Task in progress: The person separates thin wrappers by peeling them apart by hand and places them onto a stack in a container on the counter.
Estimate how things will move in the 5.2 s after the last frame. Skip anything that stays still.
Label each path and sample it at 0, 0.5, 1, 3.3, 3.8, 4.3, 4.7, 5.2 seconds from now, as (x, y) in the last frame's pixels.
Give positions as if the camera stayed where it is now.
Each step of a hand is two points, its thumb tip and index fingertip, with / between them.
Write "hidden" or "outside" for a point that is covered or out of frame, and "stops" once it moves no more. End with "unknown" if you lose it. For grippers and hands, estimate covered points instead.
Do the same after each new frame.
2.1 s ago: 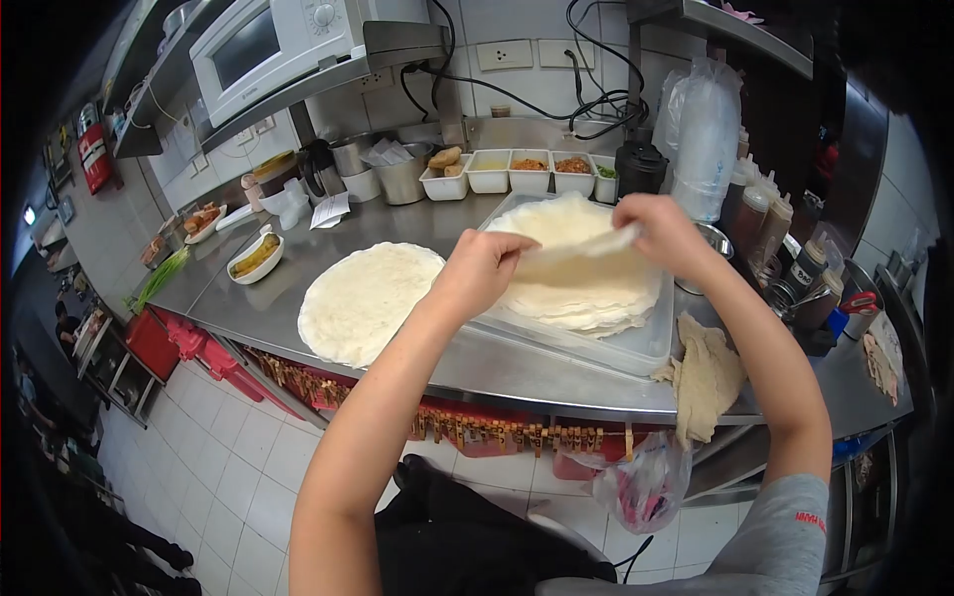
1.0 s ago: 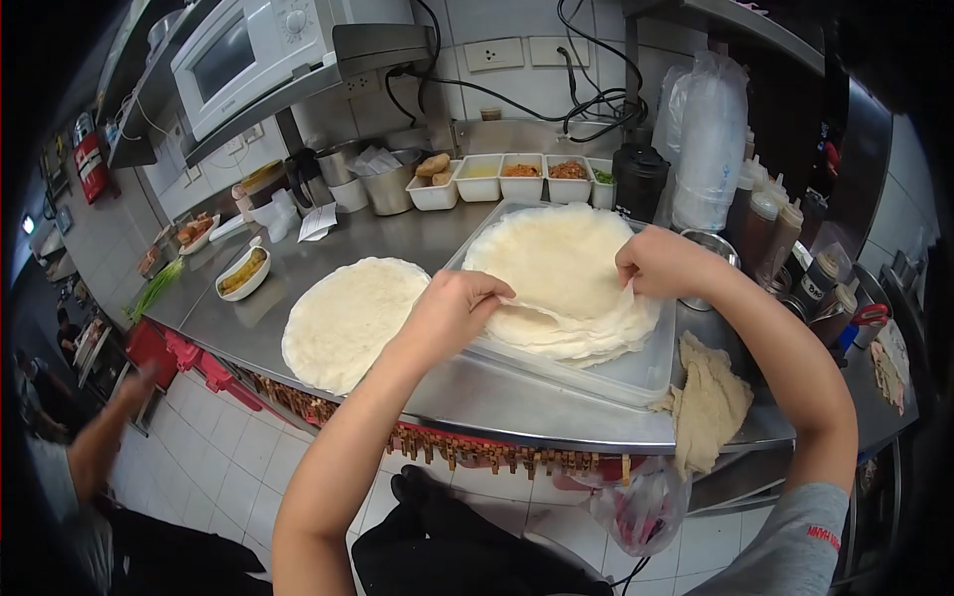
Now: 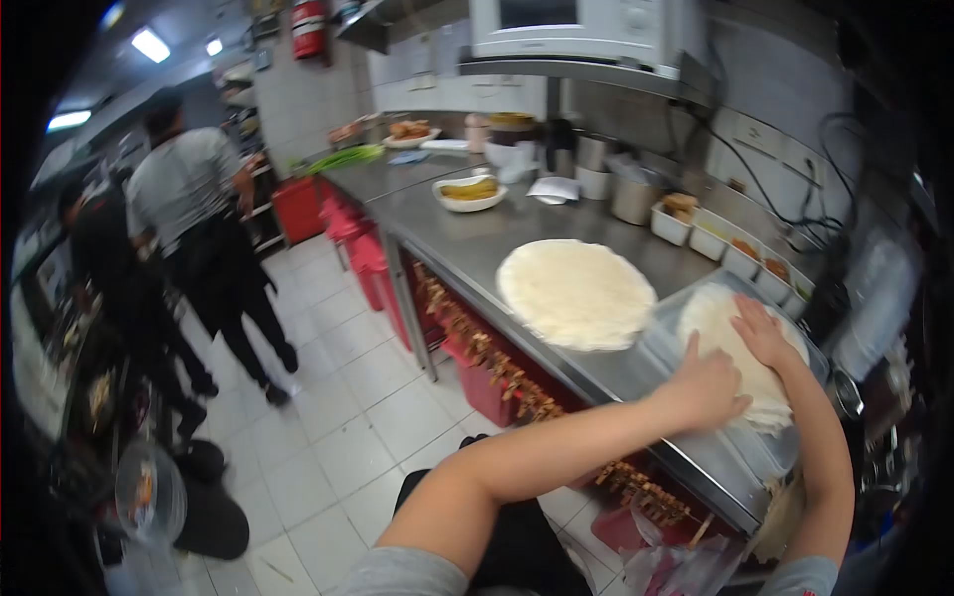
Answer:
left hand: (733, 425)/(734, 376) (372, 513)/(362, 495) (505, 518)/(508, 507) unknown

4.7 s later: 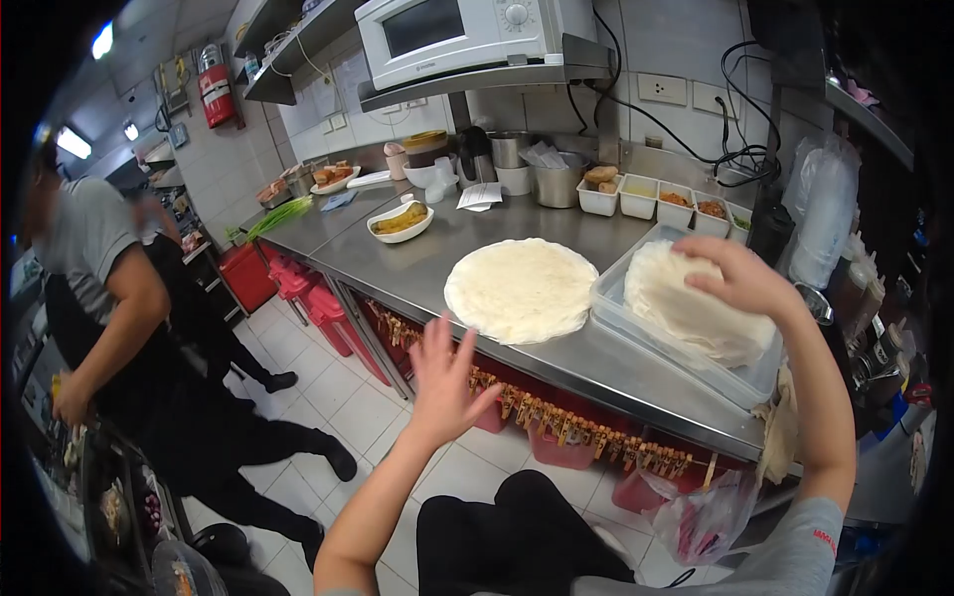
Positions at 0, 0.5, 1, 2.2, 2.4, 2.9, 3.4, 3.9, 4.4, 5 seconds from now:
stack of round wrappers: (522, 289) (522, 280) (448, 460) (440, 538) (441, 539) (443, 540) stops
left hand: (495, 391)/(472, 329) (527, 316)/(533, 303) (380, 465)/(384, 444) (482, 547)/(463, 522) (480, 550)/(464, 525) (471, 549)/(468, 546) (454, 544)/(450, 545) (459, 548)/(453, 554) (447, 531)/(441, 529) (432, 534)/(427, 541)
right hand: (692, 289)/(681, 256) (636, 534)/(611, 502) (519, 464)/(504, 432) (480, 532)/(461, 519) (478, 540)/(460, 522) (479, 544)/(460, 517) (481, 543)/(468, 514) (472, 549)/(465, 519) stops

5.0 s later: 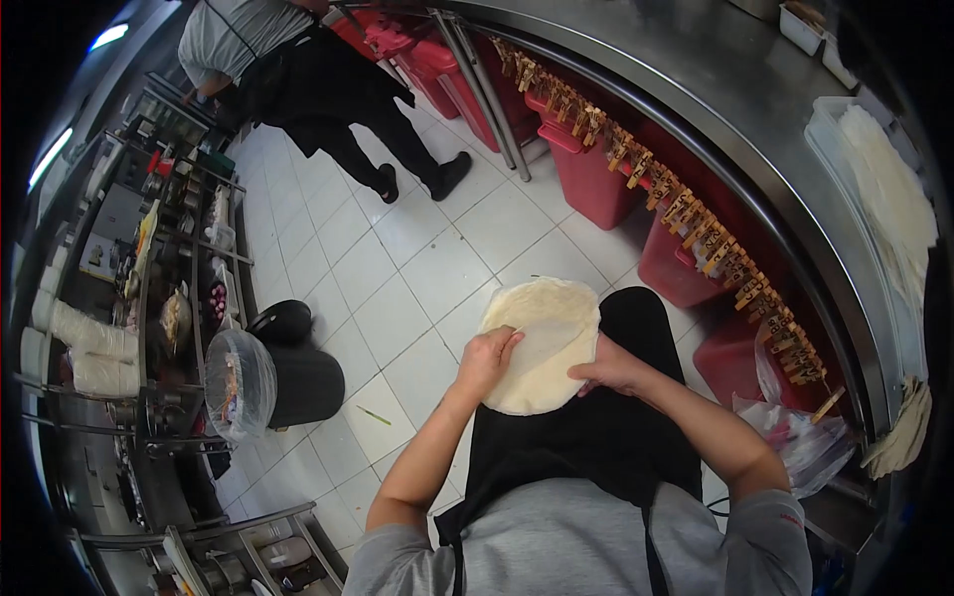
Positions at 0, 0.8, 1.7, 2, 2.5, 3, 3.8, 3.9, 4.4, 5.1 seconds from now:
thin round wrapper: (544, 337) (535, 334) (527, 334) (530, 332) (525, 310) (540, 318) (562, 324) (563, 325) (578, 314) (586, 315)
left hand: (522, 335)/(511, 342) (508, 376)/(477, 370) (504, 400)/(502, 399) (493, 388)/(470, 374) (539, 380)/(490, 360) (540, 383)/(493, 361) (529, 333)/(496, 314) (529, 334)/(496, 315) unknown
right hand: (569, 371)/(568, 327) (588, 363)/(599, 340) (521, 307)/(531, 308) (531, 317)/(541, 316) (483, 353)/(490, 334) (522, 280)/(534, 277) (515, 302)/(518, 295) (515, 295)/(520, 292) (571, 268)/(579, 270) (570, 286)/(578, 266)

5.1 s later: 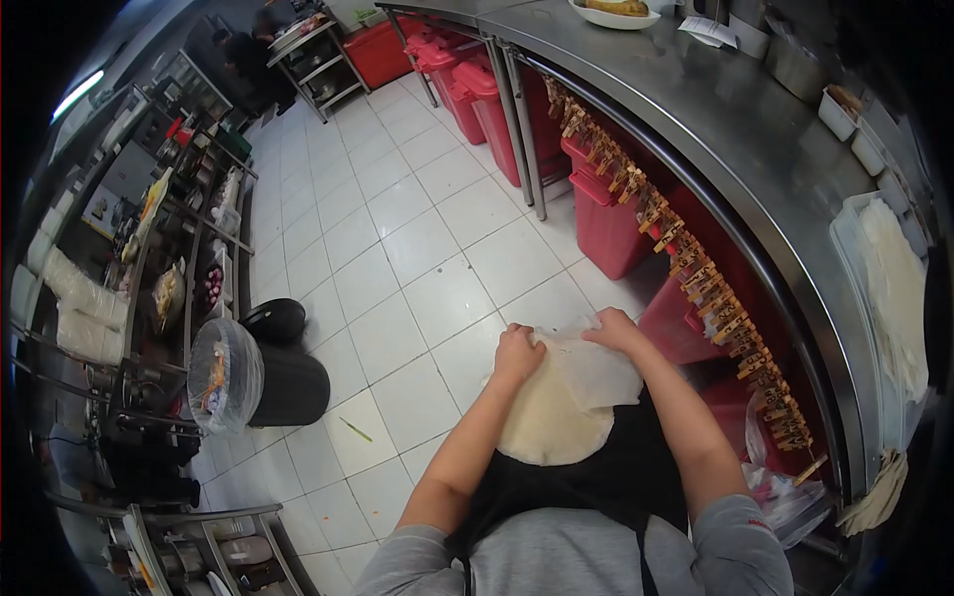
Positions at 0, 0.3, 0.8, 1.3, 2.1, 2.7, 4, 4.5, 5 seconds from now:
thin round wrapper: (593, 367) (587, 365) (587, 363) (593, 362) (658, 375) (703, 405) (906, 291) (897, 290) (897, 290)
left hand: (538, 343)/(529, 329) (532, 340)/(529, 333) (525, 334)/(522, 331) (540, 360)/(537, 339) (536, 363)/(532, 342) (633, 399)/(633, 349) (894, 277)/(896, 273) (840, 332)/(848, 312) (558, 459)/(568, 422)
right hand: (583, 337)/(592, 318) (558, 341)/(565, 321) (563, 336)/(575, 330) (583, 323)/(594, 317) (700, 348)/(697, 350) (728, 390)/(721, 379) (922, 383)/(921, 375) (911, 368)/(912, 332) (651, 438)/(645, 427)

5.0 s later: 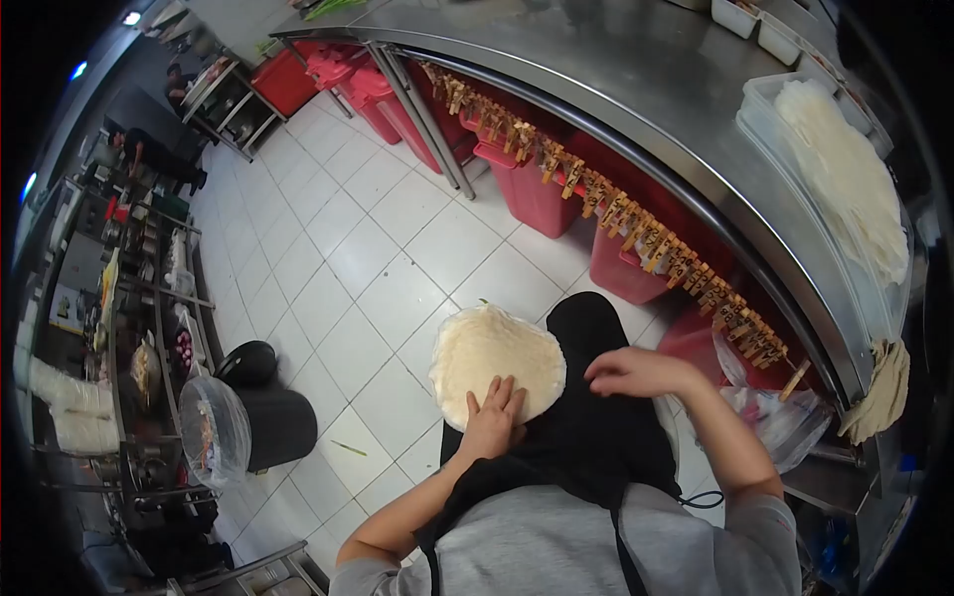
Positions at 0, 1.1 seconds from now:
stack of round wrappers: (496, 367) (476, 365)
left hand: (519, 427)/(519, 388) (517, 405)/(504, 369)
right hand: (597, 386)/(591, 376) (521, 346)/(511, 343)

